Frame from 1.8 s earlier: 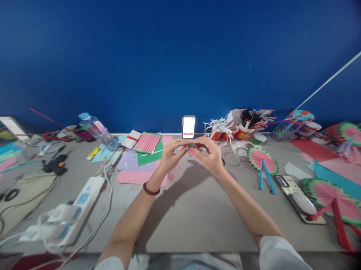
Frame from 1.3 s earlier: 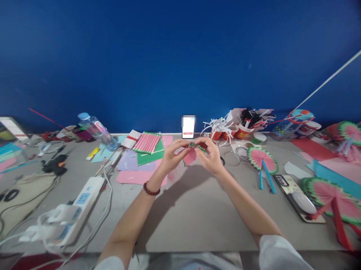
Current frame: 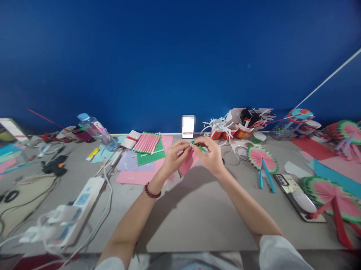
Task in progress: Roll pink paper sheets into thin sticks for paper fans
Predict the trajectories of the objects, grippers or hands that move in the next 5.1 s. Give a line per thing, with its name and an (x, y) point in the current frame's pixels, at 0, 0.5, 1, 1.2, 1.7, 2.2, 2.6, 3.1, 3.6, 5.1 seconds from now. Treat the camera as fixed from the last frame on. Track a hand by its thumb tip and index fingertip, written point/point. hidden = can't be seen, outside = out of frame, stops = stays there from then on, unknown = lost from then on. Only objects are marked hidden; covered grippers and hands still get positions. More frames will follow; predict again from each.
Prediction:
left hand: (190, 148)/(194, 148) (190, 148)/(194, 148) (190, 148)/(194, 149) (190, 148)/(193, 149) (189, 147)/(191, 148) (190, 148)/(192, 152) (194, 150)/(196, 152) (193, 149)/(193, 155) (192, 150)/(194, 152) (188, 151)/(189, 152)

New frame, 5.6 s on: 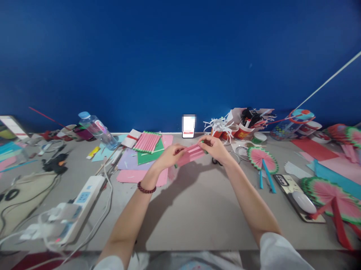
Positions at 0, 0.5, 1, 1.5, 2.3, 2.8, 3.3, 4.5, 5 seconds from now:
left hand: (188, 149)/(190, 152) (188, 150)/(190, 152) (187, 149)/(186, 156) (189, 151)/(192, 152) (185, 148)/(185, 154) (185, 143)/(182, 145) (185, 145)/(186, 145) (188, 147)/(187, 148) (189, 148)/(191, 147)
right hand: (199, 144)/(198, 144) (198, 144)/(197, 145) (198, 144)/(197, 144) (193, 148)/(193, 151) (192, 149)/(191, 152) (195, 145)/(193, 149) (191, 147)/(190, 149) (191, 149)/(190, 147) (194, 146)/(192, 145)

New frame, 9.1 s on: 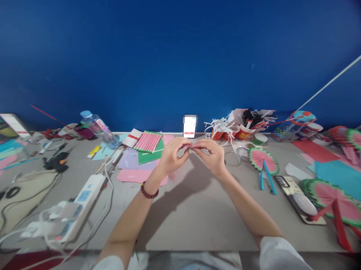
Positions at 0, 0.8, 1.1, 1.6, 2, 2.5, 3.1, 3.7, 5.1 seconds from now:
left hand: (188, 150)/(192, 146) (189, 148)/(188, 150) (192, 151)/(192, 150) (187, 147)/(187, 148) (189, 149)/(189, 148) (184, 145)/(184, 147) (188, 148)/(189, 149) (189, 148)/(191, 147) (189, 148)/(190, 143)

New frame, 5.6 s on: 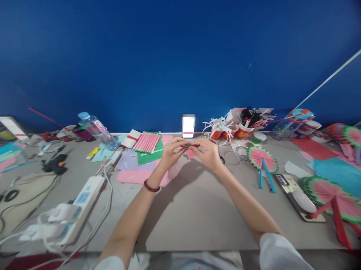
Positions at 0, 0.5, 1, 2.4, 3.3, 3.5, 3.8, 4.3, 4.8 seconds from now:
pink pleated paper with green edge: (190, 151) (189, 153) (187, 153) (190, 150) (189, 148) (189, 149) (188, 150) (190, 155) (191, 160)
left hand: (188, 148)/(190, 144) (186, 146)/(190, 143) (186, 145)/(189, 143) (191, 150)/(194, 148) (195, 153)/(194, 143) (190, 148)/(194, 144) (187, 147)/(190, 146) stops

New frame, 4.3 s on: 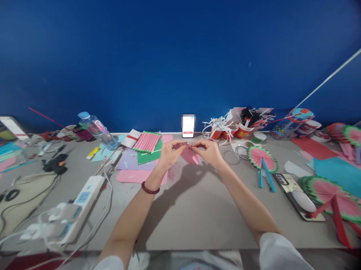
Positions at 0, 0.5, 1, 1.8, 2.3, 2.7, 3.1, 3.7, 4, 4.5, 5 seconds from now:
pink pleated paper with green edge: (190, 154) (191, 160) (192, 161) (188, 159) (187, 155) (186, 153) (184, 153) (181, 147) (186, 147) stops
left hand: (189, 146)/(188, 144) (187, 145)/(184, 145) (190, 149)/(187, 145) (182, 140)/(180, 144) (180, 140)/(180, 144) (178, 140)/(175, 144) (174, 138)/(173, 140) (173, 138)/(172, 141) (186, 148)/(185, 149) (190, 150)/(188, 150) (187, 148)/(188, 148)

